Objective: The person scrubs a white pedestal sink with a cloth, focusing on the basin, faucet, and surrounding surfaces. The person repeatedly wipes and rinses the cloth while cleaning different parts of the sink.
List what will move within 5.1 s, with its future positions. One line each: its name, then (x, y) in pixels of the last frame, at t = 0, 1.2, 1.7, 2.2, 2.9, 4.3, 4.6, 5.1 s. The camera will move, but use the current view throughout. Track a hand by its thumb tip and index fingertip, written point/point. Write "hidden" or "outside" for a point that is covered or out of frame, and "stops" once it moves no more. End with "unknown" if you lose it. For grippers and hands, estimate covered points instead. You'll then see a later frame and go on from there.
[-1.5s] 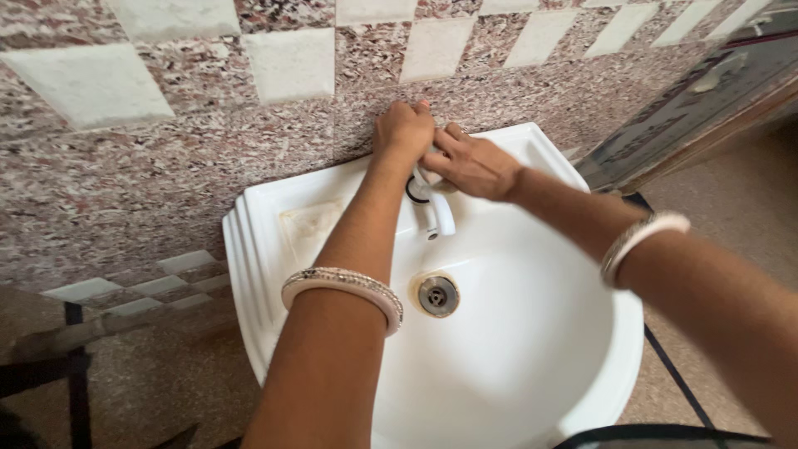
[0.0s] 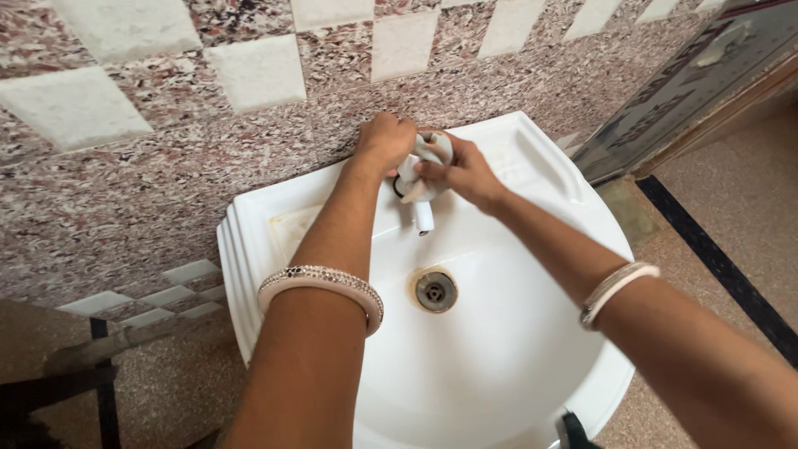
beige cleaning cloth: (431, 162) (417, 124) (400, 183) (435, 180) hidden (418, 201) (482, 184) (457, 185)
left hand: (408, 120)/(401, 135) (417, 119)/(403, 115) (418, 138)/(409, 125) (429, 161)/(418, 153) (434, 145)/(419, 142) (428, 146)/(416, 143) (434, 125)/(430, 126) (449, 159)/(469, 148)
right hand: (417, 166)/(413, 135) (412, 169)/(407, 157) (416, 145)/(416, 148) (387, 196)/(407, 185) (410, 191)/(423, 162) (407, 189)/(429, 195) (461, 168)/(482, 178) (449, 177)/(450, 174)

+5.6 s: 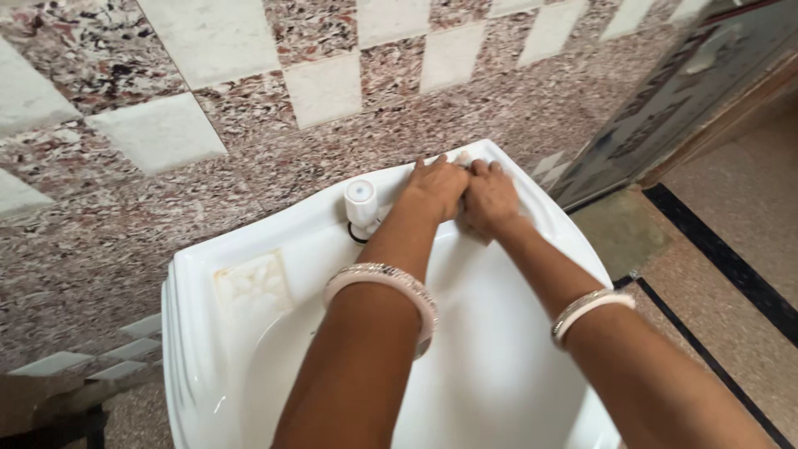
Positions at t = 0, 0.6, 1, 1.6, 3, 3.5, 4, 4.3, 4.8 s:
beige cleaning cloth: (474, 222) (487, 260) (467, 177) hidden (435, 266) (424, 223) (347, 276) (350, 248) (353, 222)
left hand: (453, 206)/(461, 183) (439, 201)/(442, 185) (435, 194)/(446, 175) (401, 208)/(405, 189) (400, 213)/(401, 194) (414, 225)/(416, 196) (350, 233)/(328, 161) (341, 237)/(325, 205) (321, 220)/(326, 207)
right hand: (466, 199)/(465, 182) (465, 235)/(458, 221) (456, 204)/(472, 158) (412, 211)/(399, 190) (433, 254)/(415, 248) (420, 243)/(420, 219) (345, 263)/(352, 244) (329, 267)/(347, 229) (331, 230)/(348, 204)

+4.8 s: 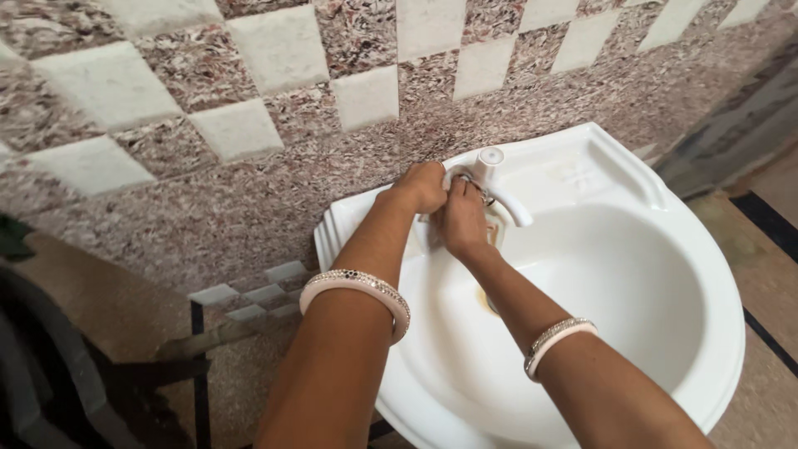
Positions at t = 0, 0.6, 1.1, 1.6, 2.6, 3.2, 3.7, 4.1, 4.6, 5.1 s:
beige cleaning cloth: (459, 200) (466, 201) (486, 204) (426, 197) (429, 246) (426, 262) (439, 268) (395, 240) (419, 246) (410, 299)
left hand: (440, 193)/(440, 184) (486, 144)/(482, 155) (476, 181)/(475, 187) (430, 172)/(427, 171) (415, 208)/(401, 205) (397, 200)/(410, 186) (403, 216)/(401, 222) (379, 205)/(381, 222) (370, 240)/(376, 223) (360, 312)/(366, 267)
right hand: (439, 207)/(454, 184) (420, 178)/(445, 148) (438, 210)/(443, 197) (420, 219)/(431, 181) (376, 229)/(382, 222) (364, 238)/(392, 206) (393, 253)/(407, 235) (363, 282)/(404, 237) (370, 254)/(380, 212) (372, 327)/(365, 289)

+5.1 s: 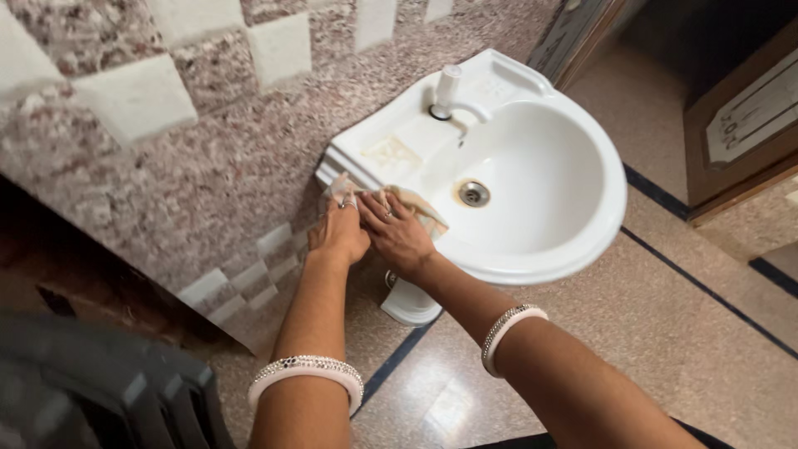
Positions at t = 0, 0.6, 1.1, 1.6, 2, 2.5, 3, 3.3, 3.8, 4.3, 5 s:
beige cleaning cloth: (401, 207) (448, 240) (385, 174) (382, 158) (358, 162) (426, 222) (395, 168) (393, 162) (394, 166) (448, 232) (436, 222)
left hand: (362, 233)/(350, 197) (392, 220)/(385, 219) (364, 175)/(355, 181) (331, 154)/(332, 161) (358, 174)/(333, 171) (445, 228)/(404, 242) (340, 164)/(334, 177) (338, 162)/(308, 160) (429, 195)/(415, 165) (465, 267)/(437, 220) (379, 233)/(378, 189)
right hand: (375, 244)/(357, 214) (422, 185)/(421, 202) (384, 201)/(386, 188) (348, 183)/(338, 146) (344, 218)/(324, 182) (428, 263)/(402, 238) (363, 224)/(370, 180) (347, 198)/(336, 153) (371, 201)/(378, 164) (442, 253)/(453, 218) (384, 234)/(397, 186)

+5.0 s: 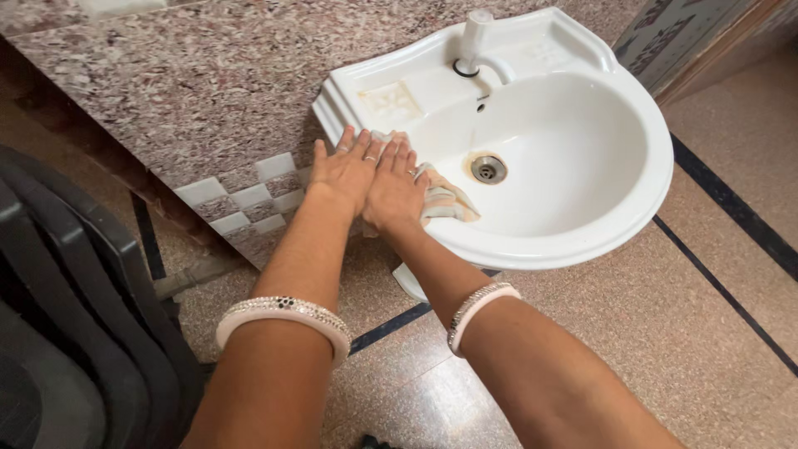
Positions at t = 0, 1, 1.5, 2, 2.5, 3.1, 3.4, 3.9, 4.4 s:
beige cleaning cloth: (430, 190) (570, 192) (479, 160) (420, 200) (500, 238) (606, 171) (635, 107) (578, 75) (535, 112)
left hand: (363, 183)/(375, 140) (483, 242)/(488, 216) (451, 206)/(458, 142) (385, 211)/(388, 155) (443, 237)/(440, 216) (565, 206)/(544, 198) (589, 171)/(585, 119) (600, 124)/(590, 88) (587, 186)/(573, 142)
right hand: (372, 188)/(397, 142) (509, 222)/(509, 209) (505, 115)/(485, 136) (387, 232)/(389, 170) (422, 251)/(436, 228) (573, 201)/(559, 194) (613, 117)/(611, 114) (577, 99)/(559, 80) (587, 151)/(577, 145)

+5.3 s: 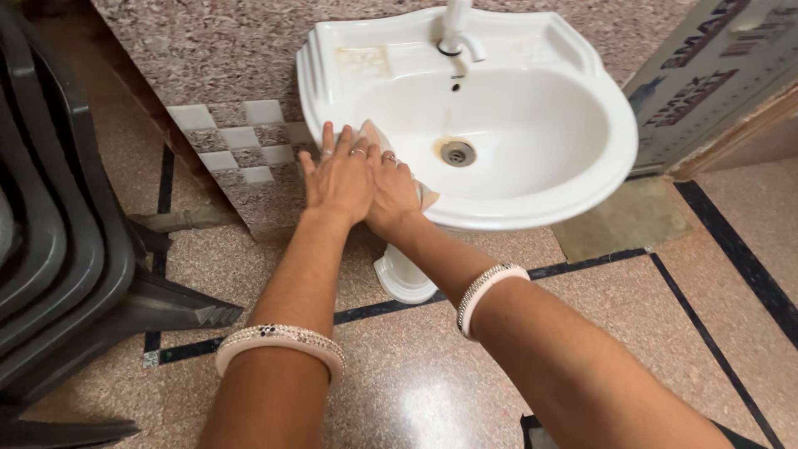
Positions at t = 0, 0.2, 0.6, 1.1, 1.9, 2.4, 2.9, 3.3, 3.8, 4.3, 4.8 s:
beige cleaning cloth: (393, 168) (379, 147) (385, 161) (560, 211) (604, 115) (577, 90) (555, 91) (533, 88) (542, 85) (600, 148) (530, 77)
left hand: (368, 163)/(363, 141) (351, 157)/(343, 139) (363, 180)/(352, 152) (523, 223)/(493, 182) (570, 161)/(543, 135) (572, 127)/(566, 96) (561, 99)/(546, 67) (546, 79)/(535, 77) (553, 110)/(552, 92) (553, 131)/(551, 122) (506, 94)/(517, 61)
right hand: (357, 187)/(365, 148) (342, 175)/(345, 131) (369, 188)/(367, 167) (495, 225)/(494, 198) (615, 112)/(615, 102) (565, 132)/(577, 93) (557, 78)/(549, 66) (530, 83)/(517, 60) (550, 101)/(547, 104) (600, 142)/(610, 154) (527, 96)/(537, 64)

